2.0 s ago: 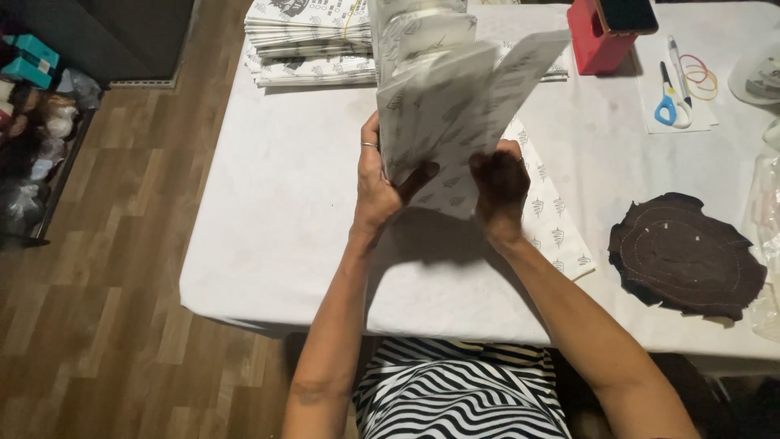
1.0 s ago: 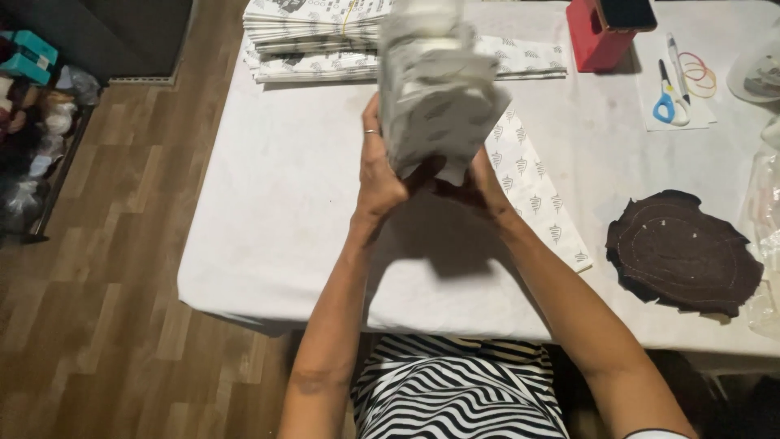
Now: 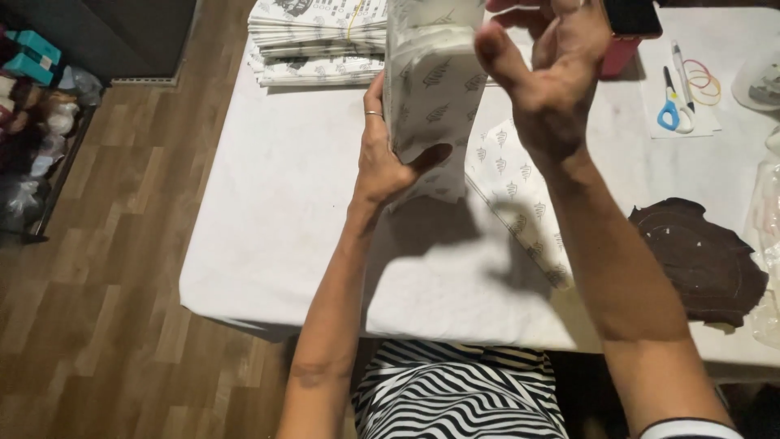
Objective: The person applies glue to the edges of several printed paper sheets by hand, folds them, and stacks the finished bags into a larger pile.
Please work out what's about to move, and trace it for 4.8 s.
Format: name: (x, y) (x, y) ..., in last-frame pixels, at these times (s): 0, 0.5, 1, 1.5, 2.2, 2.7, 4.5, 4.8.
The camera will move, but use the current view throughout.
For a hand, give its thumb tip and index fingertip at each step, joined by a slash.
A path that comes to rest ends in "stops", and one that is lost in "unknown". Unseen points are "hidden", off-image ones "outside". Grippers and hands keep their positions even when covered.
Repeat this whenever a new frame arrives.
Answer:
left hand: (448, 147)/(384, 68) (445, 161)/(381, 73) (444, 164)/(380, 69) (438, 157)/(376, 68) (433, 159)/(374, 61) (368, 109)/(361, 60) (440, 160)/(377, 71) (434, 160)/(372, 71)
right hand: (481, 24)/outside outside (483, 38)/outside (472, 26)/(479, 32) (426, 93)/outside (424, 173)/(431, 98) (426, 43)/(435, 46) outside

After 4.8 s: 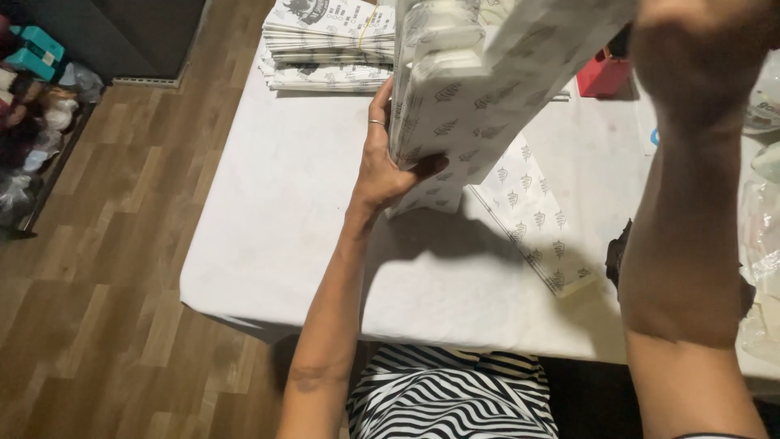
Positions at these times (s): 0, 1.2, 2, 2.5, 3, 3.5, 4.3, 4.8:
thick stack of leaf-print paper bags: (439, 110) (422, 109) (427, 123) (456, 97) (441, 105) (457, 97) (446, 111) (436, 105)
left hand: (446, 162)/(389, 75) (436, 145)/(393, 81) (440, 165)/(393, 83) (454, 156)/(408, 91) (435, 161)/(380, 75) (443, 154)/(403, 84) (442, 164)/(392, 85) (432, 148)/(389, 78)
right hand: (566, 4)/outside (463, 146)/(492, 82) (432, 94)/(468, 75) (457, 156)/(478, 116) (454, 173)/(469, 102) (454, 163)/(479, 101) (470, 40)/(481, 30) unknown

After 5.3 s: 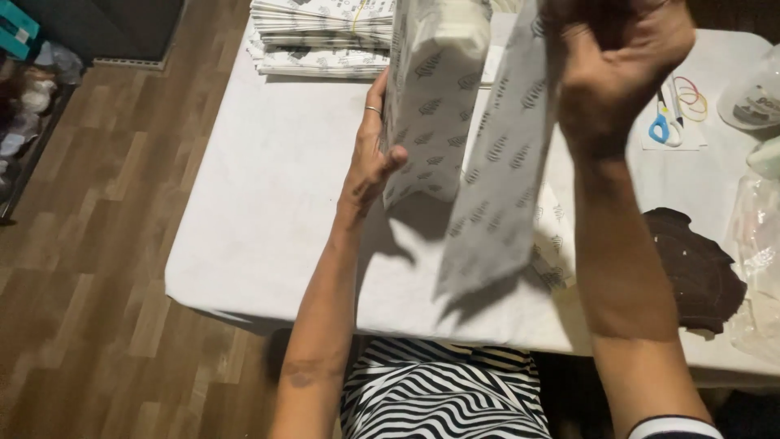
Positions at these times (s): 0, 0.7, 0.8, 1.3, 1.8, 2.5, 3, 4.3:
thick stack of leaf-print paper bags: (434, 98) (425, 100) (423, 99) (422, 98) (403, 108) (430, 98) (444, 90) (443, 99)
single leaf-print paper bag: hidden (476, 91) (480, 83) (590, 94) (458, 127) hidden hidden hidden
left hand: (402, 151)/(389, 67) (427, 124)/(400, 74) (424, 122)/(399, 77) (408, 113)/(400, 85) (396, 118)/(394, 81) (436, 154)/(393, 79) (444, 165)/(412, 81) (448, 159)/(392, 78)

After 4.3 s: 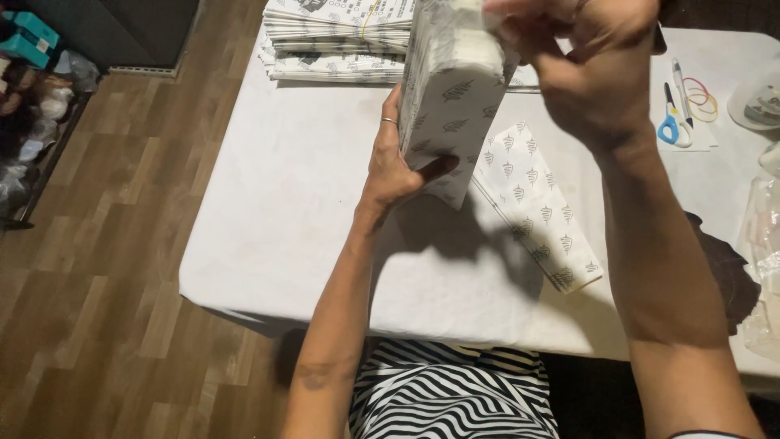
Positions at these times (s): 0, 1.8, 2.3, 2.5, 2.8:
right hand: (509, 19)/(502, 8) (545, 34)/(511, 3) unknown

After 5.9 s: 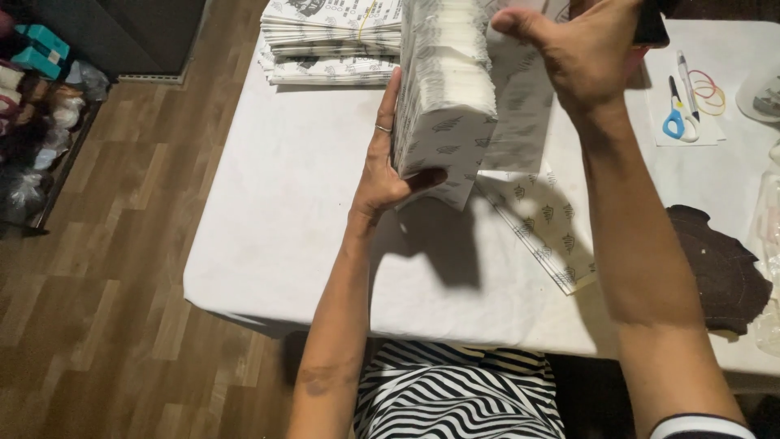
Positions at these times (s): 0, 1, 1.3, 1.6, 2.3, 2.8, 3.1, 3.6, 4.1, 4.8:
thick stack of leaf-print paper bags: (445, 107) (446, 110) (444, 107) (445, 107) (446, 110) (445, 110) (426, 112) (440, 114) (446, 115) (433, 133)
left hand: (445, 172)/(394, 72) (447, 176)/(392, 74) (443, 176)/(385, 74) (445, 173)/(393, 78) (443, 173)/(391, 77) (435, 165)/(404, 88) (417, 145)/(400, 97) (433, 165)/(402, 97) (441, 175)/(397, 90) (413, 196)/(406, 145)

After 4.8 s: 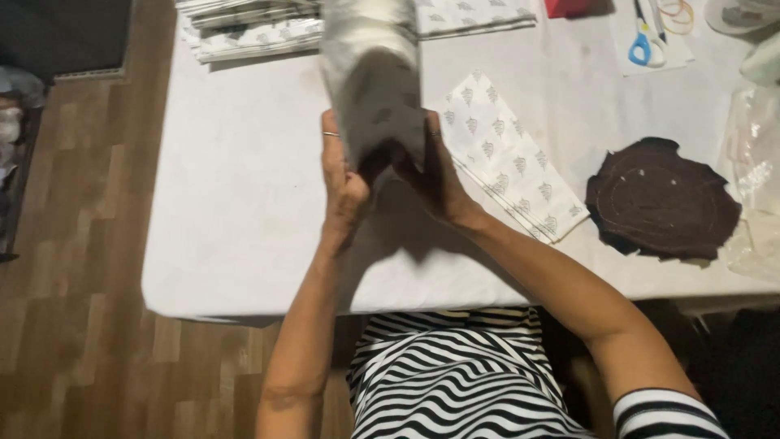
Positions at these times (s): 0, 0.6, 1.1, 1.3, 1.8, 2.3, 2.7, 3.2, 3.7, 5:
thick stack of leaf-print paper bags: (375, 95) (422, 183) (341, 183) (354, 168) (357, 144) (350, 152) (350, 151) (349, 153) (281, 114) (473, 159)
thin stack of leaf-print paper bags: (509, 156) (509, 156) (487, 157) (487, 153) (483, 153) (458, 23) outside (472, 14) (447, 179) hidden
flat pile of leaf-print paper bags: (475, 15) (475, 15) (475, 15) (475, 15) (475, 15) (475, 15) outside outside (444, 141) hidden
left hand: (365, 168)/(347, 113) (399, 216)/(395, 171) (330, 209)/(318, 156) (340, 193)/(339, 144) (343, 164)/(345, 122) (336, 160)/(339, 137) (334, 157)/(338, 134) (334, 159)/(332, 134) (290, 145)/(268, 119) (467, 159)/(449, 123)
right hand: (389, 153)/(409, 106) (434, 205)/(442, 153) (528, 207)/(554, 163) (525, 209)/(543, 170) (522, 203)/(531, 163) (511, 20)/outside (477, 19)/outside (522, 40)/outside (522, 126)/(488, 115) (479, 186)/(513, 170)

